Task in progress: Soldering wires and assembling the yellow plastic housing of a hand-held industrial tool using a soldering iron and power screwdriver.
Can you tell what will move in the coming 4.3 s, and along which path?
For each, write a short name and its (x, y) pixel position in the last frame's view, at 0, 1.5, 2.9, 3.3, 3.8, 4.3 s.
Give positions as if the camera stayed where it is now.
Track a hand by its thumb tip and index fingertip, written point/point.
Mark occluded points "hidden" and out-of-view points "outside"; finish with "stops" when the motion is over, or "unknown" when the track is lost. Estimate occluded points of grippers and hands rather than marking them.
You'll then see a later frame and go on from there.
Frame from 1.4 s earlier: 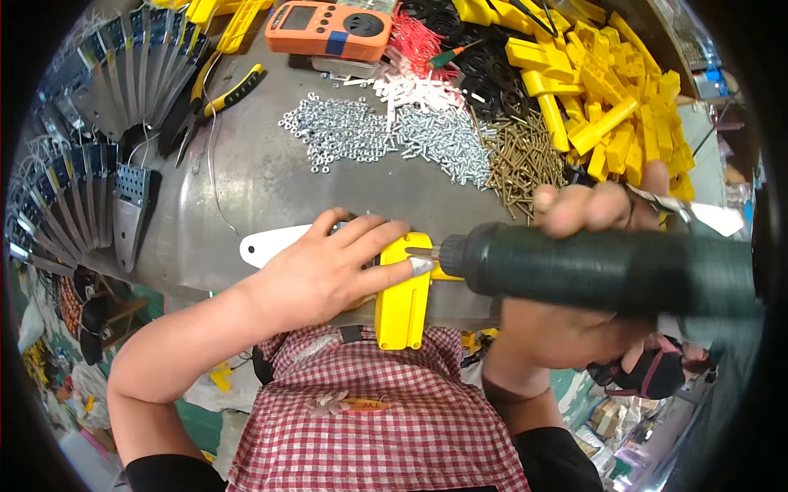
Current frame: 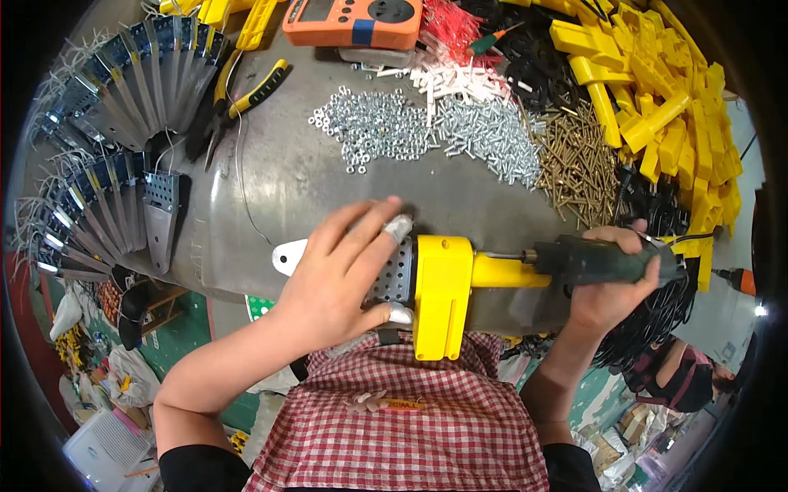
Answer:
dark green power screwdriver: (603, 262) (591, 259) (584, 257) (586, 260) (588, 258) (600, 286)
left hand: (387, 306)/(395, 230) (397, 301)/(413, 212) (368, 263)/(375, 253) (375, 267)/(374, 257) (370, 269)/(384, 256) (379, 271)/(384, 240)
right hand: (654, 259)/(639, 224) (641, 251)/(624, 218) (639, 247)/(622, 218) (643, 254)/(627, 224) (642, 254)/(629, 222) (660, 286)/(650, 240)

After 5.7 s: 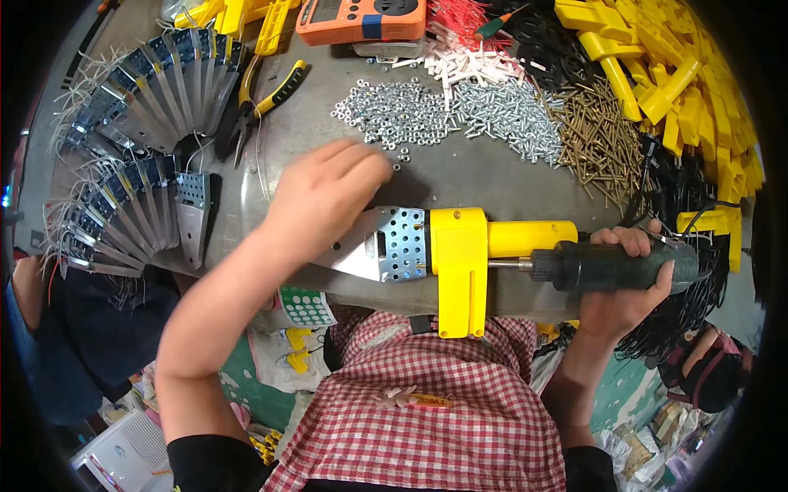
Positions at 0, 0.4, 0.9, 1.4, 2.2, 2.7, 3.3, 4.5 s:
dark green power screwdriver: (619, 266) (614, 265) (615, 261) (612, 263) (611, 262) (618, 265) hidden (743, 232)
yellow tool with metal plate and cord: (458, 244) (457, 243) (457, 243) (455, 243) (449, 243) (453, 239) (433, 234) (249, 162)
left hand: (373, 202)/(385, 188) (389, 277)/(392, 269) (391, 278)/(396, 260) (392, 280)/(400, 262) (390, 279)/(402, 263) (403, 280)/(409, 265) (368, 269)/(362, 217) (241, 235)/(228, 213)

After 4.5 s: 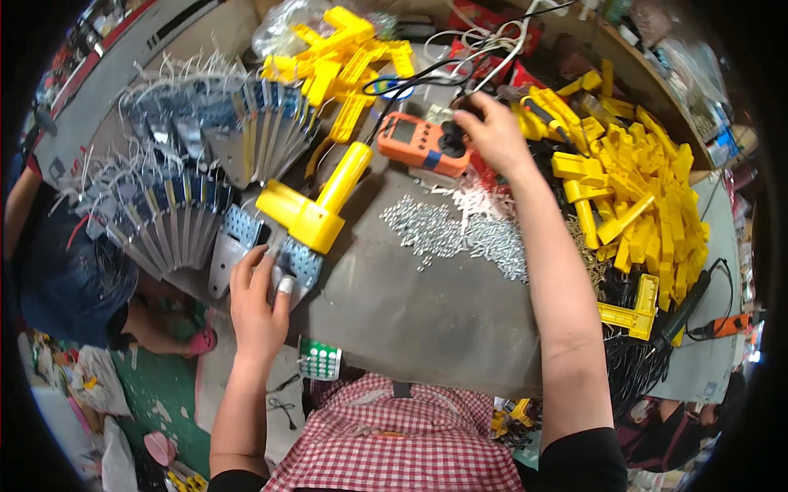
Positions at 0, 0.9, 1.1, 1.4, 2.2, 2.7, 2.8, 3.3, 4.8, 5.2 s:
yellow tool with metal plate and cord: (314, 226) (314, 226) (314, 226) (314, 226) (314, 226) (329, 231) (307, 262) (237, 384) hidden (234, 360)
perforated metal heating plate: (234, 246) (234, 246) (234, 246) (234, 246) (234, 246) (234, 246) (234, 246) (234, 246) (251, 241) (379, 302)
left hand: (275, 282)/(270, 259) (319, 355)/(314, 342) (317, 354)/(312, 342) (317, 356)/(314, 345) (292, 269)/(291, 252) (360, 174)/(349, 125) (331, 181)/(318, 126) (189, 379)/(185, 353) (273, 279)/(257, 244) (441, 330)/(452, 290)
right hand: (455, 117)/(462, 107) (330, 345)/(328, 336) (329, 349)/(329, 341) (330, 350)/(325, 342) (335, 351)/(329, 335) (454, 129)/(457, 120) (426, 177)/(424, 152) (363, 303)/(355, 285) (537, 193)/(544, 187) (552, 213)/(555, 203)

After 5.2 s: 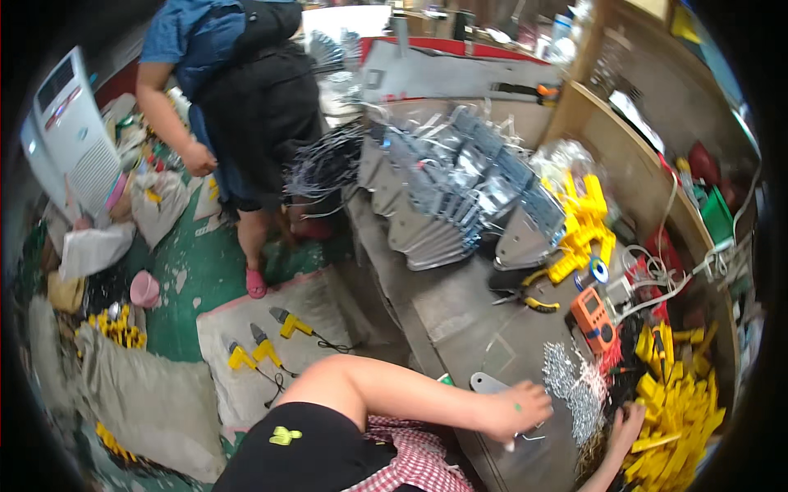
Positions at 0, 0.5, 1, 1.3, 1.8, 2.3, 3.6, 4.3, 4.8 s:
perforated metal heating plate: (495, 391) (501, 388) (509, 413) (508, 405) (546, 433) stops
yellow plastic tool housing: outside outside outside outside (561, 384) (557, 375) (586, 410) (569, 390) (575, 424)
black plastic ring: hidden (544, 445) (522, 433) (520, 428) (538, 439) (538, 439) (538, 439) (538, 439) hidden
left hand: (508, 438)/(538, 418) (520, 430)/(533, 428) (497, 440)/(532, 428) (496, 445)/(526, 431) (541, 391)/(541, 368) (537, 376)/(539, 355) (557, 426)/(574, 389) (549, 386)/(555, 358) (548, 426)/(562, 394)
right hand: (615, 415)/(621, 410) (526, 456)/(547, 446) (510, 446)/(557, 421) outside (565, 467)/(570, 466) outside/(584, 491) (593, 438)/(603, 429) (552, 481)/(557, 480) (567, 477)/(580, 471)

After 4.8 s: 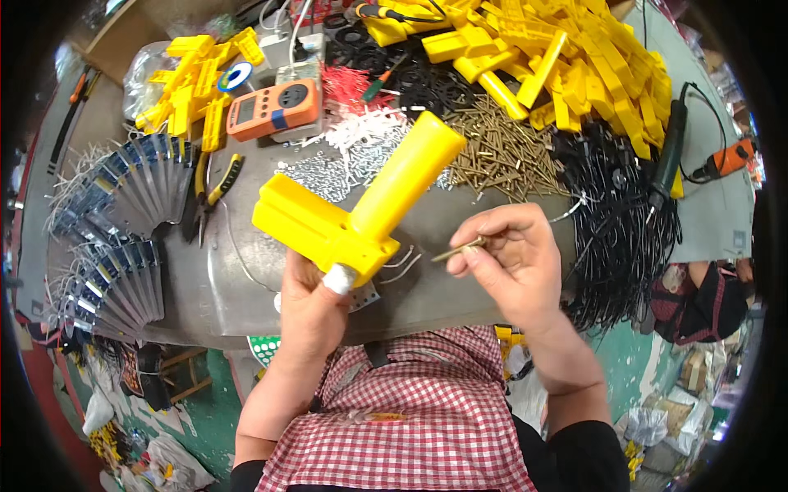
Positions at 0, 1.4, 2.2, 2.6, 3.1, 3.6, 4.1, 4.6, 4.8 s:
dark green power screwdriver: (671, 148) (671, 148) (701, 162) (545, 219) (547, 235) (541, 235) (532, 236) (532, 241) (532, 243)
perforated metal heating plate: (350, 298) (309, 288) (306, 299) (299, 301) (300, 302) (304, 299) (329, 301) stops
yellow plastic tool housing: (351, 234) (402, 251) (402, 279) (405, 284) (404, 285) (408, 277) (401, 279) stops
left hand: (341, 270)/(321, 213) (395, 297)/(375, 240) (381, 320)/(373, 263) (383, 324)/(375, 268) (385, 322)/(374, 270) (394, 327)/(372, 257) (324, 258)/(321, 249) (351, 295)/(340, 287) (351, 295)/(342, 285)
right hand: (468, 256)/(473, 233) (446, 275)/(429, 236) (706, 154)/(693, 130) (584, 200)/(556, 172) (596, 214)/(572, 189) (590, 219)/(569, 191) (581, 215)/(556, 188) (581, 224)/(560, 200) (588, 227)/(567, 200)

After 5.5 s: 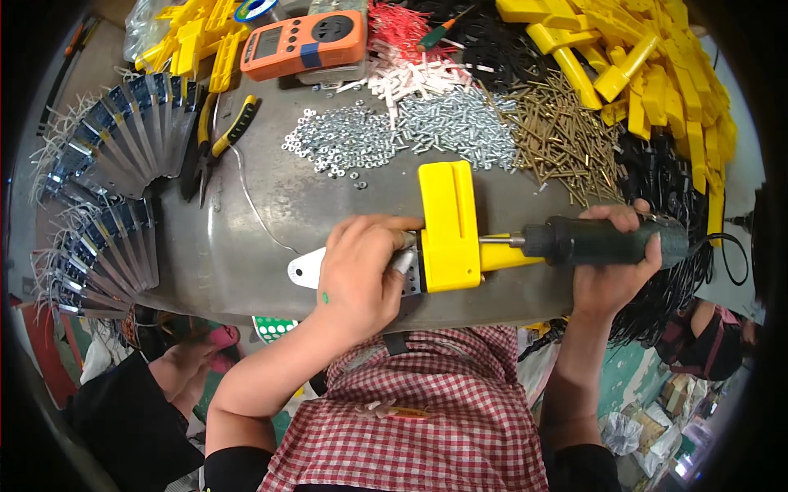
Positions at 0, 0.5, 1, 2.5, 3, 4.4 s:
dark green power screwdriver: (603, 241) (603, 264) (598, 262) (586, 263) (588, 261) (603, 238)
perforated metal heating plate: (339, 267) (348, 256) (338, 263) (348, 251) (344, 253) (336, 257)
yellow plastic tool housing: (453, 246) (442, 239) (447, 240) (436, 241) stops
black plastic ring: (420, 261) (407, 248) (414, 249) (403, 255) stops
left hand: (391, 262)/(404, 243) (407, 272)/(393, 212) (410, 271)/(393, 216) (374, 294)/(369, 290) (376, 295)/(370, 289) (375, 290)/(389, 269)
right hand: (655, 236)/(640, 200) (654, 257)/(640, 216) (649, 260)/(639, 222) (636, 254)/(621, 222) (639, 251)/(624, 220) (674, 263)/(630, 187)

